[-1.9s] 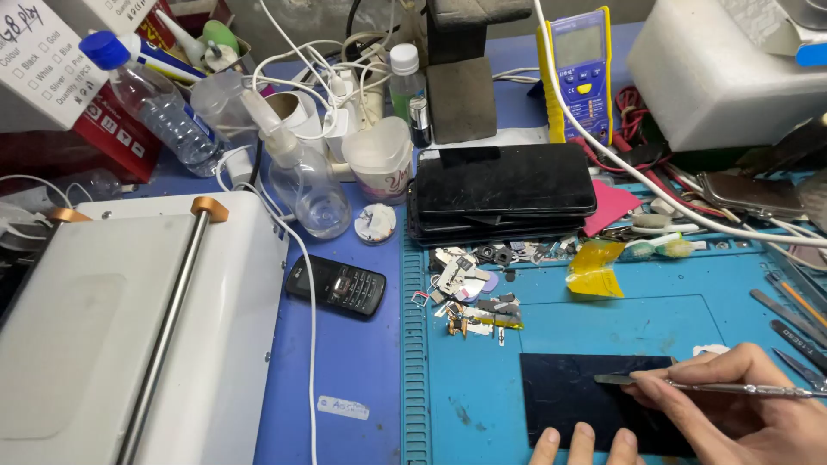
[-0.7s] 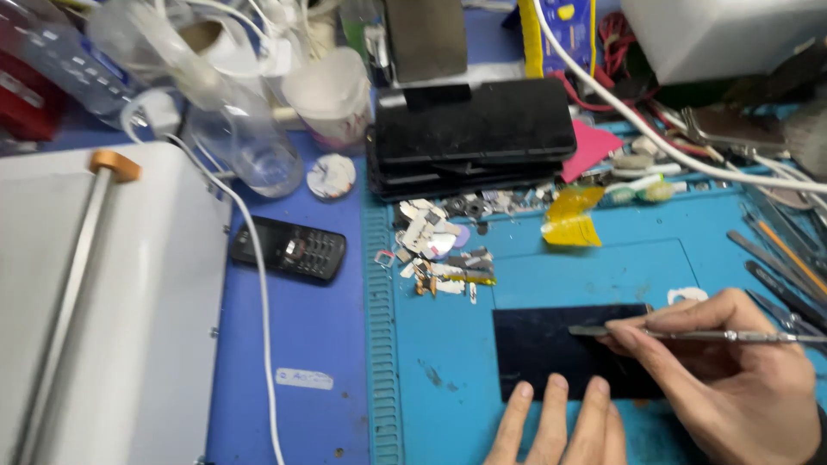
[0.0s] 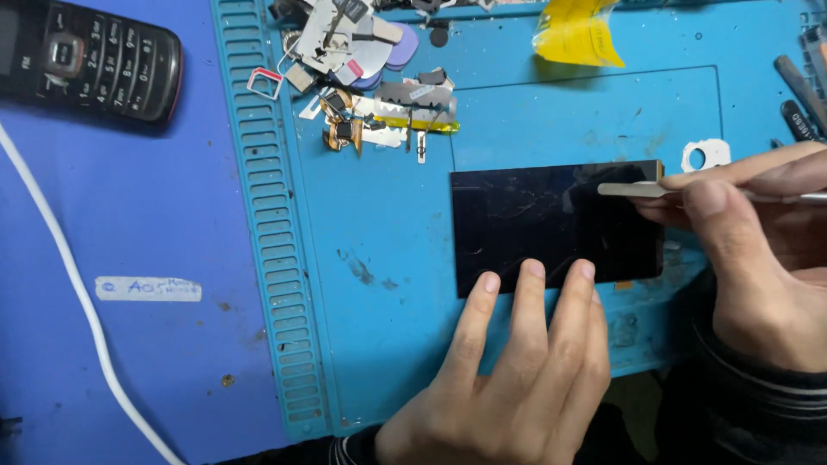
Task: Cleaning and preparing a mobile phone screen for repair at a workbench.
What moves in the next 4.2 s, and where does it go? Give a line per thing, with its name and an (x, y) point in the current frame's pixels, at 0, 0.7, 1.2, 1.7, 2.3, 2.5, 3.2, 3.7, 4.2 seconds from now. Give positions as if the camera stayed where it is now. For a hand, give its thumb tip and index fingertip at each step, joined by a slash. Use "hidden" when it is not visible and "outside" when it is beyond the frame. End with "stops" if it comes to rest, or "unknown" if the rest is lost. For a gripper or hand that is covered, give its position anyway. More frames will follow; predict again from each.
metal scraper knife with flat blade: (743, 195) (691, 204) (696, 209) (675, 216) (682, 222) (685, 224) (667, 228) (665, 227) (672, 230)
left hand: (581, 318)/(590, 295) (575, 323)/(581, 301) (573, 330)/(579, 307) (571, 333)/(579, 310) (567, 332)/(576, 310) (568, 336)/(575, 312) (563, 332)/(570, 306) (567, 336)/(570, 312) (567, 337)/(570, 313)
right hand: (694, 185)/(710, 179) (650, 198)/(647, 198) (650, 209)/(640, 208) (635, 213)/(631, 212) (644, 219)/(642, 218) (646, 222)/(643, 217) (627, 224)/(624, 226) stops

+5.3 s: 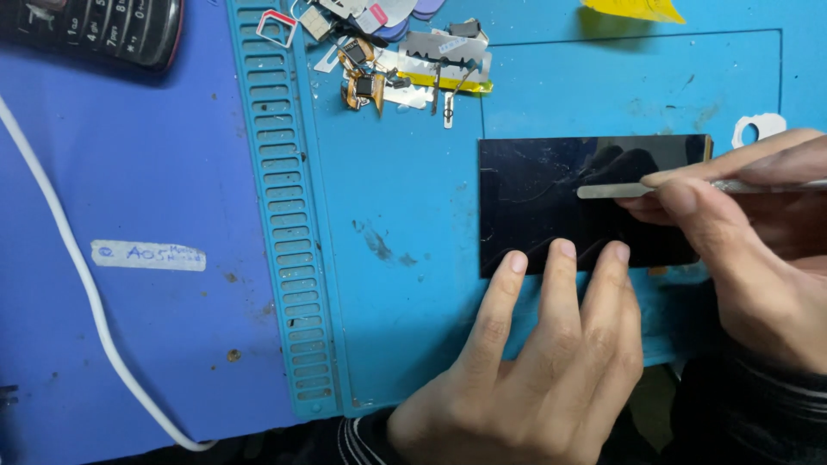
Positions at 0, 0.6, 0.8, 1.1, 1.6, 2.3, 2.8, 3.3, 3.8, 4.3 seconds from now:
right hand: (678, 183)/(677, 181) (661, 189)/(671, 184) (668, 188)/(661, 189) (667, 187)/(659, 184) (677, 189)/(664, 185) (674, 191)/(657, 193) (677, 185)/(659, 186) (679, 188)/(661, 184) (685, 187)/(664, 185) (685, 183)/(659, 179)

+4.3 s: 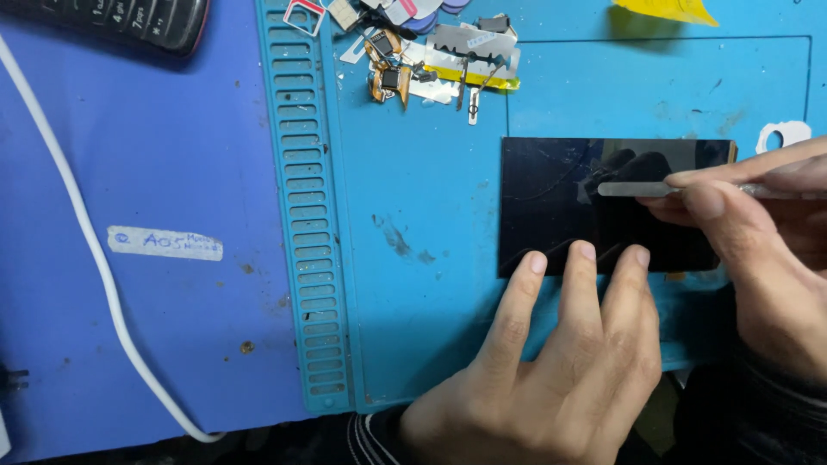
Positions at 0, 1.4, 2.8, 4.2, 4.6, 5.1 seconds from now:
right hand: (706, 193)/(678, 188) (707, 196)/(680, 184) (706, 192)/(678, 187) (692, 201)/(665, 195) stops

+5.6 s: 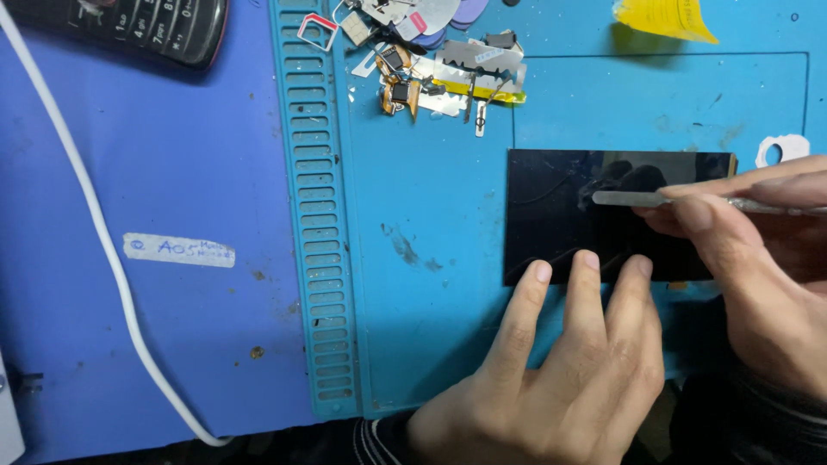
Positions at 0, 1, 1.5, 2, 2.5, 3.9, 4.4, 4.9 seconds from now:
metal scraper knife with flat blade: (739, 203) (734, 205) (725, 204) (729, 201) (738, 204) (739, 216) (796, 207) (777, 174)
left hand: (642, 319)/(640, 292) (655, 325)/(640, 288) (644, 321)/(642, 290) (638, 319)/(647, 288) (644, 323)/(650, 289) (662, 325)/(668, 298) (681, 331)/(686, 305) (673, 336)/(677, 303)
right hand: (691, 205)/(691, 198) (689, 203)/(689, 198) (683, 207)/(726, 181) (678, 202)/(707, 183) (681, 201)/(697, 191) (684, 242)/(678, 223) (741, 204)/(732, 200) (726, 187)/(817, 133)

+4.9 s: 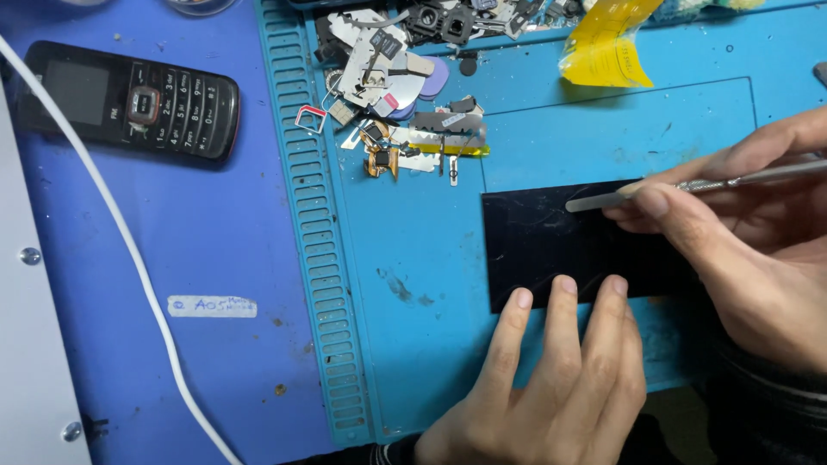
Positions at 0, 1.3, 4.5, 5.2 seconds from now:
metal scraper knife with flat blade: (698, 185) (688, 195) (779, 181) (690, 167)
left hand: (623, 336)/(623, 306) (613, 323)/(623, 304) unknown
right hand: (660, 199)/(721, 148) (641, 209)/(658, 193) (681, 202)/(730, 181) (664, 164)/(630, 169)

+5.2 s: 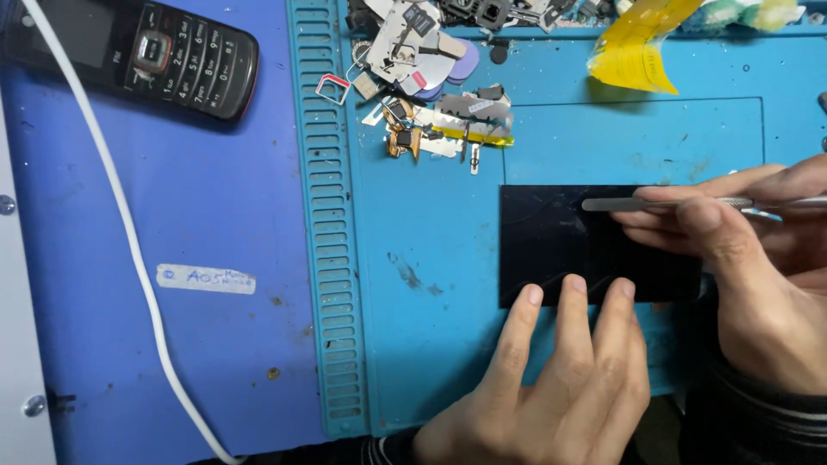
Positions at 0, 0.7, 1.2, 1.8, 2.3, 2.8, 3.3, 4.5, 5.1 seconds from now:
metal scraper knife with flat blade: (720, 203) (692, 226) (689, 235) (690, 238) (693, 237) (689, 240) (690, 241) (694, 239) (686, 243)
left hand: (619, 334)/(629, 312) (612, 344)/(615, 322) (610, 347)/(615, 325) (608, 348)/(612, 326) (610, 346)/(613, 323) (615, 350)/(618, 325) (613, 348)/(617, 325) (612, 349)/(615, 328) (621, 356)/(620, 328)
right hand: (696, 199)/(665, 204) (666, 225)/(651, 224) (663, 232)/(637, 238) (665, 240)/(647, 239) (669, 240)/(667, 226) (666, 246)/(658, 236) (666, 245)/(652, 238) (668, 246)/(646, 242) (668, 249)/(667, 233)

